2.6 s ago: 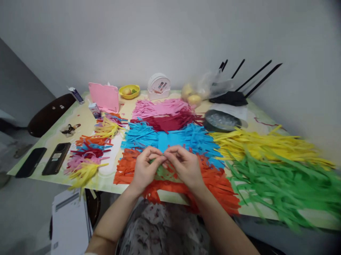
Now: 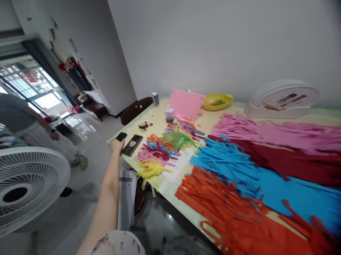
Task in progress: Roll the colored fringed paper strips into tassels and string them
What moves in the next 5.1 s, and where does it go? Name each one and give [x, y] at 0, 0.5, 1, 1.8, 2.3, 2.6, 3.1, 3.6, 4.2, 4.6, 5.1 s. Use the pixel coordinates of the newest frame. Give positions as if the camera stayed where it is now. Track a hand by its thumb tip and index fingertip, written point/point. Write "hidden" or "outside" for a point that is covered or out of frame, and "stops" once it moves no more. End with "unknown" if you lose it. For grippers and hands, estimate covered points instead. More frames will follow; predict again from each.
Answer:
left hand: [125, 137]/[121, 135] [176, 140]/[174, 132] unknown

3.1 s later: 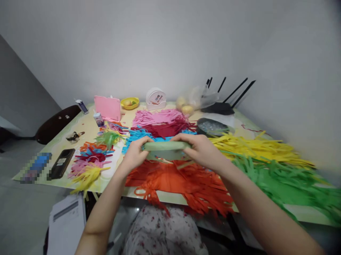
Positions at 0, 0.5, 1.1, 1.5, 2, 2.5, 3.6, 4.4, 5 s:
green fringed paper rolled as a tassel: [165, 147] [170, 148] [169, 156] [173, 160] [167, 156] [166, 155] [166, 157] [164, 159] [160, 160]
left hand: [147, 150]/[154, 146] [154, 149]/[163, 140] [155, 168]/[166, 159] [164, 164]/[156, 167] [158, 157]/[158, 159] [150, 155]/[155, 158] [157, 158]/[160, 158] [159, 158]/[159, 159] [156, 161]/[159, 160]
right hand: [185, 149]/[170, 146] [183, 154]/[173, 141] [190, 157]/[185, 165] [193, 164]/[177, 157] [177, 156]/[178, 159] [179, 155]/[176, 158] [178, 158]/[173, 158] [176, 159]/[171, 159] [177, 163]/[168, 167]

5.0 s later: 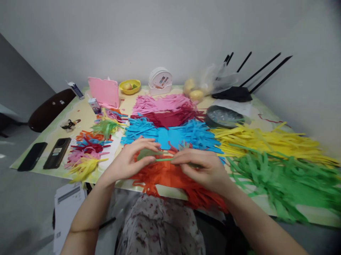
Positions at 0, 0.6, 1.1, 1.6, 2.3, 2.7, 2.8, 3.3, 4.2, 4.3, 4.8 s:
green fringed paper rolled as a tassel: [161, 159] [156, 152] [158, 135] [144, 132] [149, 141] [143, 155] [144, 158] [149, 162] [151, 167] [152, 168] [152, 172]
left hand: [156, 160]/[159, 159] [152, 155]/[159, 155] [153, 130]/[156, 127] [133, 121]/[134, 122] [149, 129]/[150, 131] [148, 143]/[150, 146] [148, 145]/[150, 148] [151, 149]/[152, 151] [152, 154]/[150, 156] [154, 155]/[150, 157] [153, 161]/[154, 159]
right hand: [182, 163]/[170, 168] [158, 159]/[159, 162] [155, 131]/[153, 128] [209, 107]/[211, 104] [168, 125]/[168, 125] [152, 144]/[153, 145] [152, 146]/[152, 147] [156, 148]/[155, 152] [154, 152]/[152, 155] [153, 152]/[151, 157] [155, 158]/[155, 164]

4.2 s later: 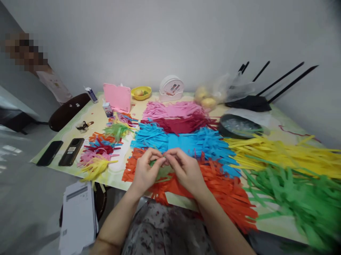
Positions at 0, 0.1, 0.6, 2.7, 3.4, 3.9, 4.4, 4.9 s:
green fringed paper rolled as a tassel: [164, 171] [164, 172] [165, 175] hidden hidden hidden hidden [94, 170]
left hand: [165, 158]/[162, 160] [166, 158]/[162, 160] [165, 164]/[166, 163] [203, 209]/[212, 208] outside unknown
right hand: [167, 155]/[164, 159] [166, 156]/[164, 161] [168, 162]/[167, 167] outside unknown

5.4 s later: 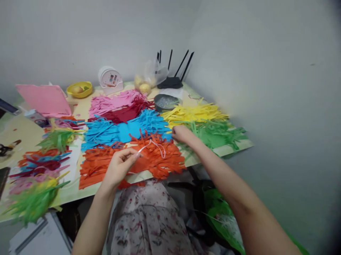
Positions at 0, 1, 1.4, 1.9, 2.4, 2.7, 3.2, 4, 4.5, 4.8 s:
green paper tassel: [58, 140] [58, 140] [58, 140] [58, 140] [58, 140] [58, 140] [58, 140] [60, 149] [56, 151] [57, 151]
green fringed paper rolled as a tassel: [33, 202] [33, 202] [33, 202] [33, 202] [33, 202] [33, 202] [33, 202] [20, 200] [24, 200] [9, 194]
bunch of multicolored paper tassels: [40, 170] [40, 170] [40, 170] [40, 170] [40, 170] [40, 170] [40, 170] [29, 176] [30, 173] [11, 177]
thin white string: [151, 145] [130, 158] [128, 161] [129, 163] [126, 168] [100, 188] [101, 178] [106, 173] [103, 170] [93, 170]
left hand: [142, 154]/[141, 159] [132, 163]/[129, 173] [128, 164]/[128, 173] [129, 169]/[132, 177] [119, 170]/[120, 179] [101, 189]/[106, 200] [61, 192]/[62, 174] [62, 175]/[67, 165] [60, 172]/[63, 165] [1, 162]/[7, 161]
right hand: [169, 133]/[171, 132] [132, 152]/[132, 156] [131, 154]/[131, 158] [129, 155]/[129, 160] [124, 167]/[123, 167] [100, 179]/[97, 185] [71, 161]/[71, 161] [68, 158]/[66, 155] [66, 150]/[67, 146] [79, 144]/[80, 145]

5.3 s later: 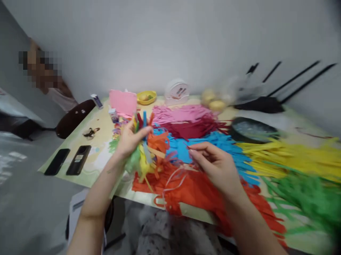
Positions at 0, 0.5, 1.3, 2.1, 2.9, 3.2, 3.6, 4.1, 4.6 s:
green fringed paper rolled as a tassel: [133, 160] [172, 173] [170, 172] [171, 177] [169, 175] [172, 175] [174, 178] [172, 180] [169, 171]
bunch of multicolored paper tassels: [148, 150] [188, 167] [187, 167] [185, 171] [185, 169] [184, 170] [187, 172] [186, 176] [190, 170]
thin white string: [175, 175] [206, 173] [198, 158] [203, 164] [196, 156] [220, 194] [213, 180] [211, 177] [218, 181]
left hand: [150, 126]/[147, 120] [194, 149]/[190, 147] [195, 152]/[189, 150] [197, 159]/[186, 156] [190, 152]/[187, 148] [185, 157]/[190, 152] [190, 161]/[194, 162] [191, 165]/[195, 166] [190, 148]/[180, 147]
right hand: [189, 152]/[188, 152] [203, 156]/[199, 157] [198, 154]/[196, 159] [205, 151]/[206, 154] [198, 154]/[192, 153] [197, 153]/[194, 154] [197, 152]/[193, 150] [220, 145]/[221, 147] [204, 155]/[202, 156]

